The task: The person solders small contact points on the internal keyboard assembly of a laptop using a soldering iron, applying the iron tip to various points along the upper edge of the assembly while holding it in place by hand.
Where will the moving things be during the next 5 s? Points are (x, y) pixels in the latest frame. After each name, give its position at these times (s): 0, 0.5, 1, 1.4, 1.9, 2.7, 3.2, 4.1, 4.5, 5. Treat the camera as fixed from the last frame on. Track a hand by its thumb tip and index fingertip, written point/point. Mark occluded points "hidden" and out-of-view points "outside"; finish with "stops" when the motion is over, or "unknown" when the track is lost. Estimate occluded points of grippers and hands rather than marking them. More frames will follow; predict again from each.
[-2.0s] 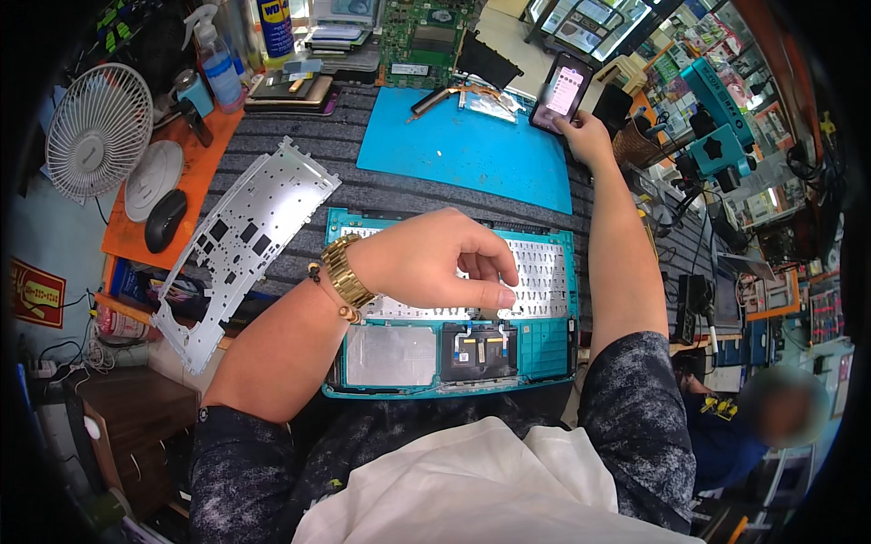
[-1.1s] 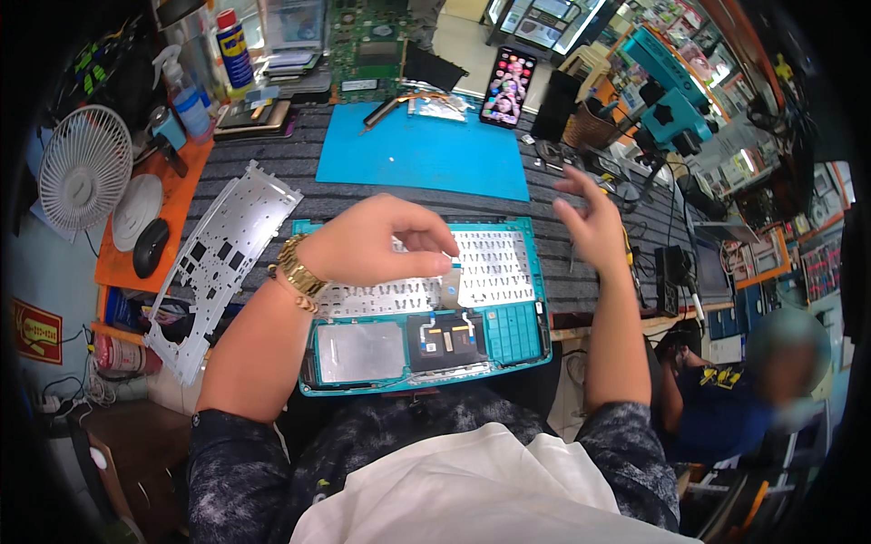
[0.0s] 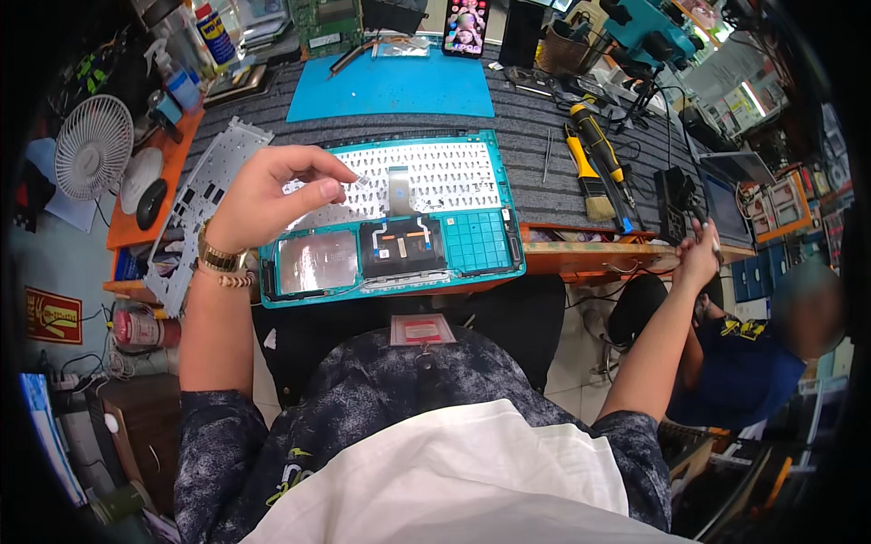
soldering iron with white and black handle: (709, 234) (687, 216) (559, 132) (565, 119) (547, 119) (530, 123) (520, 122) (518, 121) (516, 122) (527, 122)
left hand: (334, 189)/(346, 181) (394, 162)/(397, 156) (448, 174)/(461, 162) (455, 211)/(471, 164) (454, 218)/(473, 165) stops
right hand: (713, 226)/(711, 219) (703, 218)/(701, 204) (555, 127)/(549, 122) (557, 119)/(557, 109) (531, 120)/(538, 111) (515, 128)/(522, 117) (505, 131)/(509, 119) (503, 131)/(508, 117) (502, 133)/(507, 119) (511, 133)/(516, 118)

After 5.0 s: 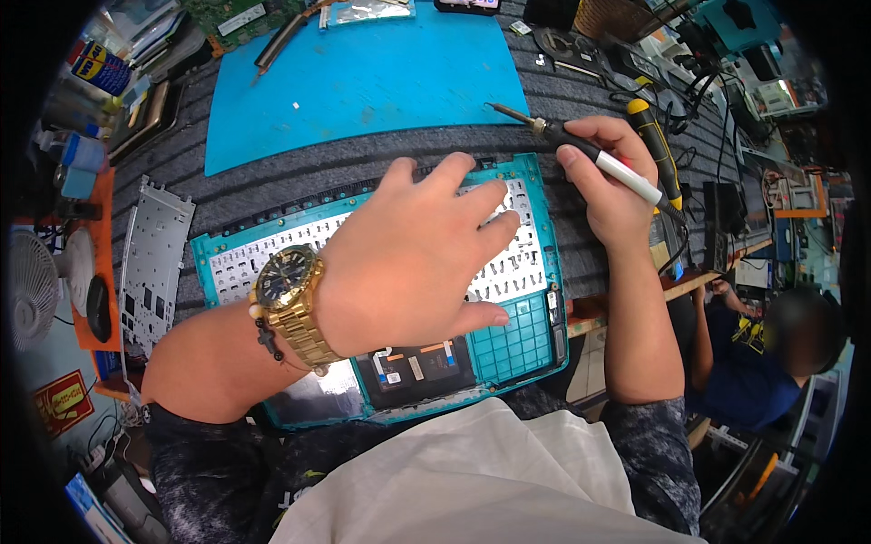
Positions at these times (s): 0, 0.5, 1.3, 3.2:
soldering iron with white and black handle: (593, 154) (639, 221) (619, 229) hidden
left hand: (484, 312)/(507, 227) (503, 309)/(513, 213) (497, 323)/(513, 212) unknown
right hand: (559, 155)/(567, 131) (624, 218)/(632, 198) (594, 232)/(601, 212) unknown

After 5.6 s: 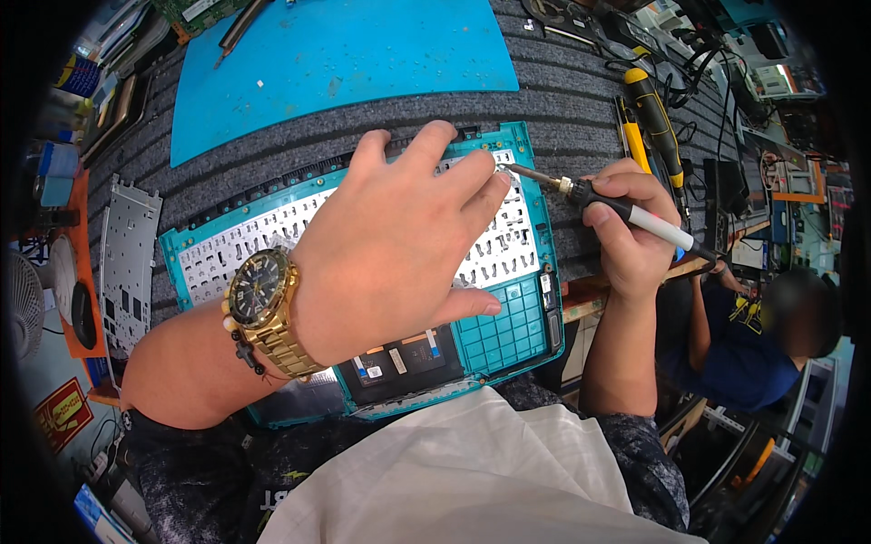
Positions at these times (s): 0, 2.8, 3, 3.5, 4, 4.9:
soldering iron with white and black handle: (621, 208) (621, 208) (621, 208) (640, 201) (659, 194) (661, 187)
right hand: (591, 210)/(600, 189) (590, 211)/(601, 189) (591, 210)/(601, 189) (616, 203)/(626, 178) (652, 188)/(660, 165) (651, 180)/(658, 159)

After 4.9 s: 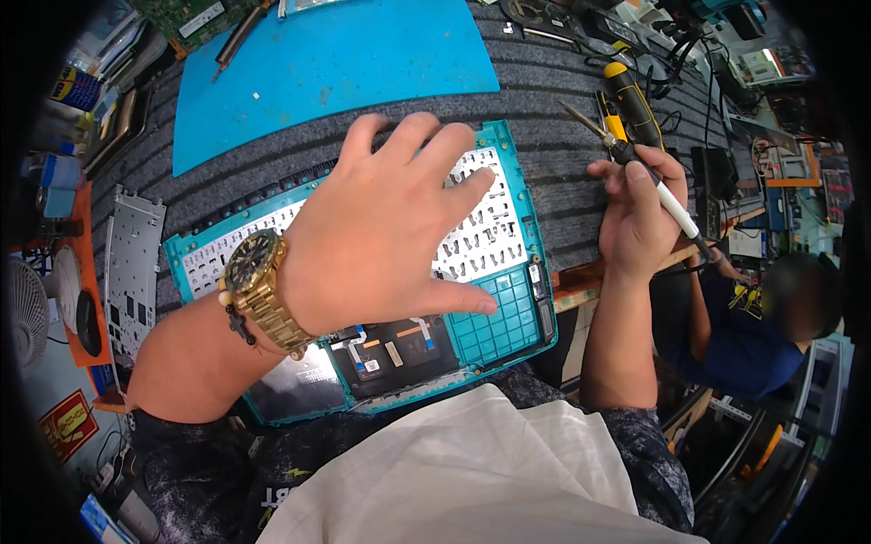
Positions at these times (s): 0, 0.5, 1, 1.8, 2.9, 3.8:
soldering iron with white and black handle: (645, 175) (643, 174) (632, 155) (547, 95) (544, 97) (583, 204)
teal laptop top case with keyboard assembly: (374, 275) (369, 279) (362, 284) (354, 287) stops
left hand: (482, 311)/(484, 176) (453, 342)/(433, 197) (452, 338)/(428, 194) (453, 323)/(433, 197) (453, 323)/(435, 196) (444, 330)/(436, 193)
right hand: (634, 169)/(641, 148) (632, 167)/(637, 148) (620, 148)/(620, 127) (520, 98)/(525, 76) (517, 101)/(521, 78) (559, 211)/(566, 186)

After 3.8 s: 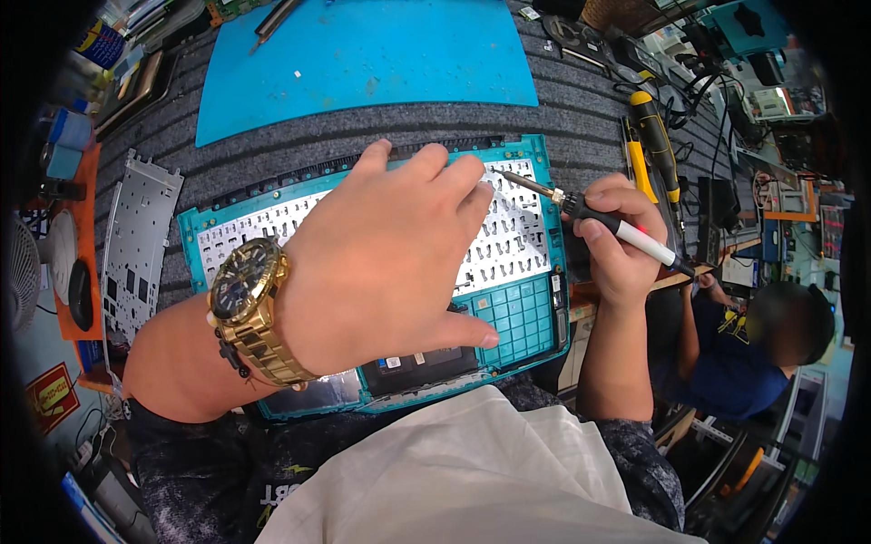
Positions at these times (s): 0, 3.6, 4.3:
soldering iron with white and black handle: (606, 222) hidden (642, 201)

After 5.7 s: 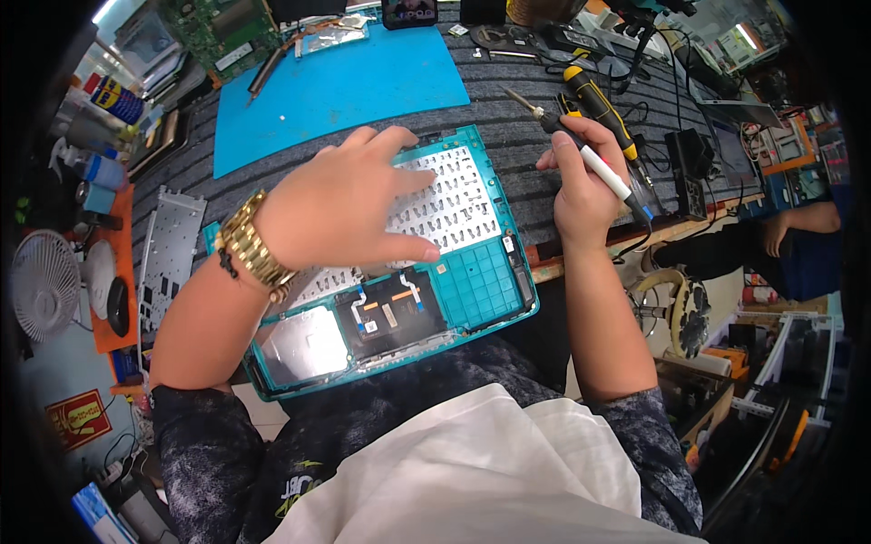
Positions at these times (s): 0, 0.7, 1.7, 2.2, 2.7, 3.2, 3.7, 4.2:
left hand: (424, 257)/(423, 179) (389, 143)/(382, 136) (442, 162)/(396, 164) (433, 168)/(426, 164) (422, 148)/(421, 147) (454, 141)/(439, 139) (460, 136)/(451, 135) (458, 137)/(453, 137)

